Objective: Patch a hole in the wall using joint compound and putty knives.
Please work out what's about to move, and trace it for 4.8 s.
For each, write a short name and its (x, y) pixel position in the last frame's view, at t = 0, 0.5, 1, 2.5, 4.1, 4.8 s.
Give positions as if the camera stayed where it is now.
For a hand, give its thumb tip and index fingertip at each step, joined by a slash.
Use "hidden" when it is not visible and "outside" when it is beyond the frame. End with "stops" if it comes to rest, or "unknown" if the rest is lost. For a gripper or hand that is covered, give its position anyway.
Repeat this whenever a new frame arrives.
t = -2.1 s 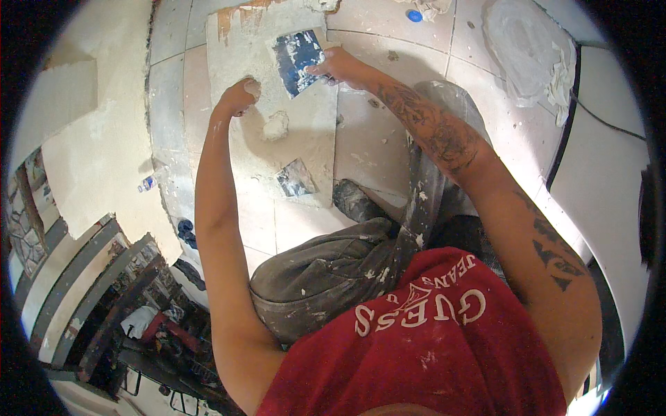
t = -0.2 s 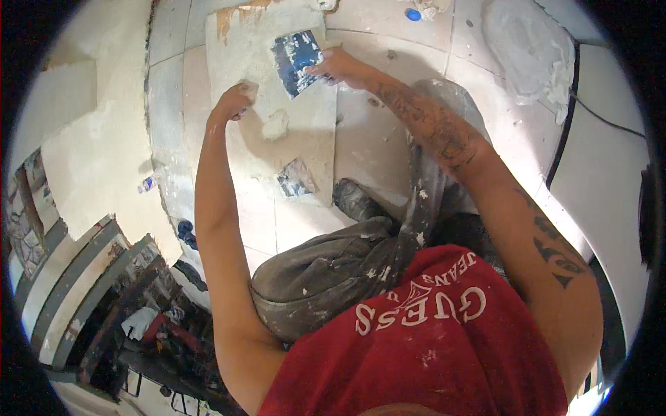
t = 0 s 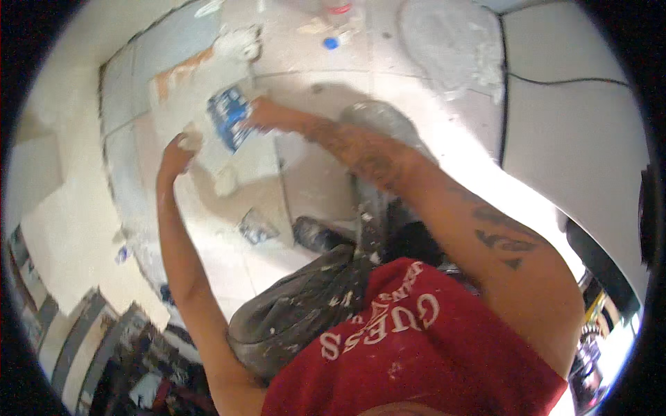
blue wide putty knife: (230, 116) (237, 120) (229, 90) (239, 86) hidden (239, 89)
clear plastic bottle with red label: (337, 7) (337, 7) outside (173, 169) stops
left hand: (195, 152)/(192, 135) (314, 35)/outside outside (182, 175)/(172, 164) (178, 178)/(171, 168) (176, 178)/(170, 169)
right hand: (238, 129)/(245, 124) (242, 138)/(248, 130) (239, 119)/(241, 110) (245, 96)/(254, 97) unknown

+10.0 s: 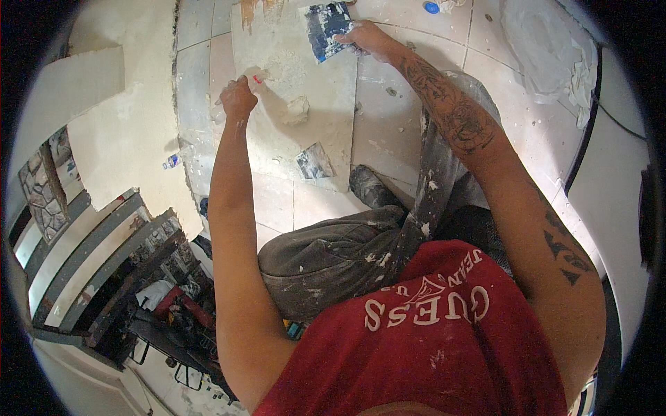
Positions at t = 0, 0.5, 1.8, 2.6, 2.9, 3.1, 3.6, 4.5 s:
blue wide putty knife: (330, 31) (330, 31) (329, 32) (330, 32) (337, 30) (343, 33) (347, 37) (351, 35)
clear plastic bottle with red label: (243, 86) (243, 86) (243, 85) (222, 88) (192, 120) (189, 130) (199, 121) (202, 121)
left hand: (246, 93)/(243, 86) (246, 92)/(244, 86) (246, 91)/(242, 83) (232, 87)/(216, 84) (197, 111)/(196, 110) (194, 123)/(189, 124) (211, 112)/(200, 113) (275, 150)/(259, 154)
right hand: (332, 39)/(340, 41) (332, 40)/(340, 42) (333, 39)/(340, 41) (334, 42)/(340, 42) (344, 40)/(352, 40) (353, 43)/(359, 42) (356, 47)/(360, 47) (368, 50)/(370, 48)

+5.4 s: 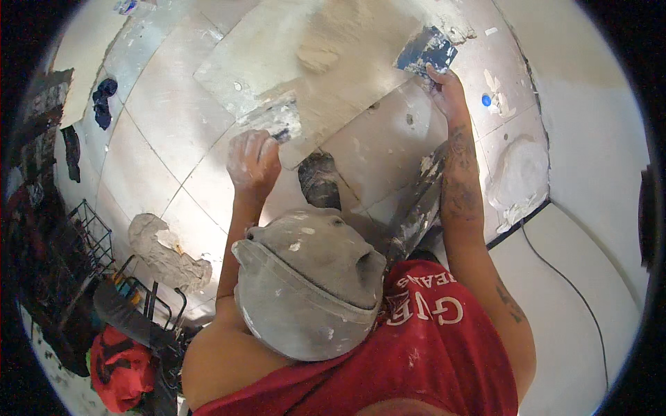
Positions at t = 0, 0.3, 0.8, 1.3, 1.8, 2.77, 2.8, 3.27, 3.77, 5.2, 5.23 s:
blue wide putty knife: (427, 53) (424, 54) (411, 49) (377, 19) (367, 24) (357, 12) (356, 10) (366, 5) (367, 7) (368, 11) (369, 12)
small plaster-covered putty knife: (273, 119) (288, 110) (311, 58) (356, 19) (338, 14) (339, 22) (339, 22) (335, 23) (331, 22) (310, 18) (309, 19)
left hand: (268, 139)/(270, 143) (274, 132)/(275, 137) (292, 74)/(289, 71) (344, 40)/(346, 32) (335, 16)/(331, 10) (341, 41)/(347, 36) (341, 42)/(346, 37) (339, 42)/(342, 36) (336, 45)/(337, 40) (305, 25)/(300, 21) (304, 25)/(299, 20)
right hand: (429, 69)/(429, 69) (427, 69)/(428, 67) (411, 61)/(414, 55) (378, 30)/(379, 18) (367, 33)/(371, 19) (399, 23)/(380, 12) (398, 23)/(379, 10) (399, 18)/(381, 4) (399, 20)/(382, 6) (390, 30)/(383, 14) (391, 30)/(383, 14)

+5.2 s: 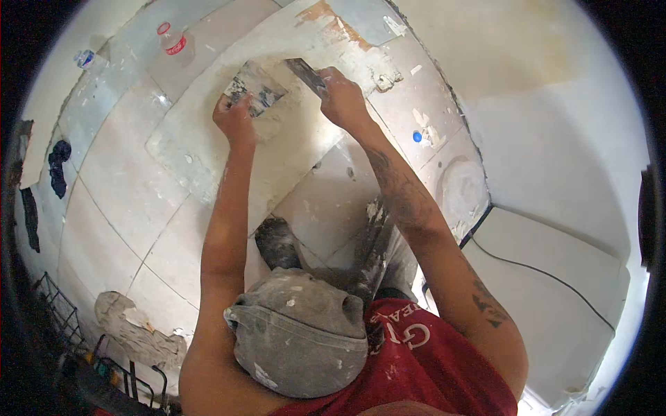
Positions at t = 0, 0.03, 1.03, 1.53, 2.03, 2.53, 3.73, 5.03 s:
blue wide putty knife: (306, 76) (307, 77) (359, 91) (377, 103) (347, 109) (344, 109) (287, 168) (279, 167)
small plaster-covered putty knife: (255, 88) (254, 89) (234, 185) stops
left hand: (250, 95)/(245, 91) (249, 95)/(244, 90) (162, 137)/(149, 134) (134, 128)/(120, 133) (137, 130)/(128, 135) (140, 129)/(133, 135) (142, 211)/(133, 212) (173, 164)/(161, 150)
right hand: (327, 92)/(320, 77) (327, 92)/(320, 77) (365, 95)/(365, 83) (374, 109)/(379, 101) (348, 121)/(349, 103) (359, 109)/(352, 101) (292, 201)/(292, 186) (289, 179)/(285, 159)

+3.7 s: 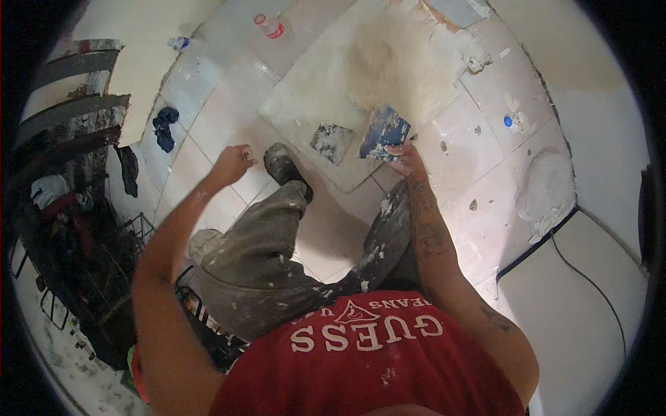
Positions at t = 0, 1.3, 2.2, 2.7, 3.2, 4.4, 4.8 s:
blue wide putty knife: (384, 134) (376, 131) (404, 47) (390, 40) (384, 47) (388, 62) (384, 65)
left hand: (254, 158)/(246, 158) (282, 124)/(271, 112) (264, 138)/(256, 136) stops
right hand: (387, 163)/(387, 150) (384, 143)/(381, 126) (407, 48)/(411, 39) (398, 45)/(395, 35) (397, 55)/(389, 47) (403, 64)/(393, 56) (398, 65)/(391, 57)

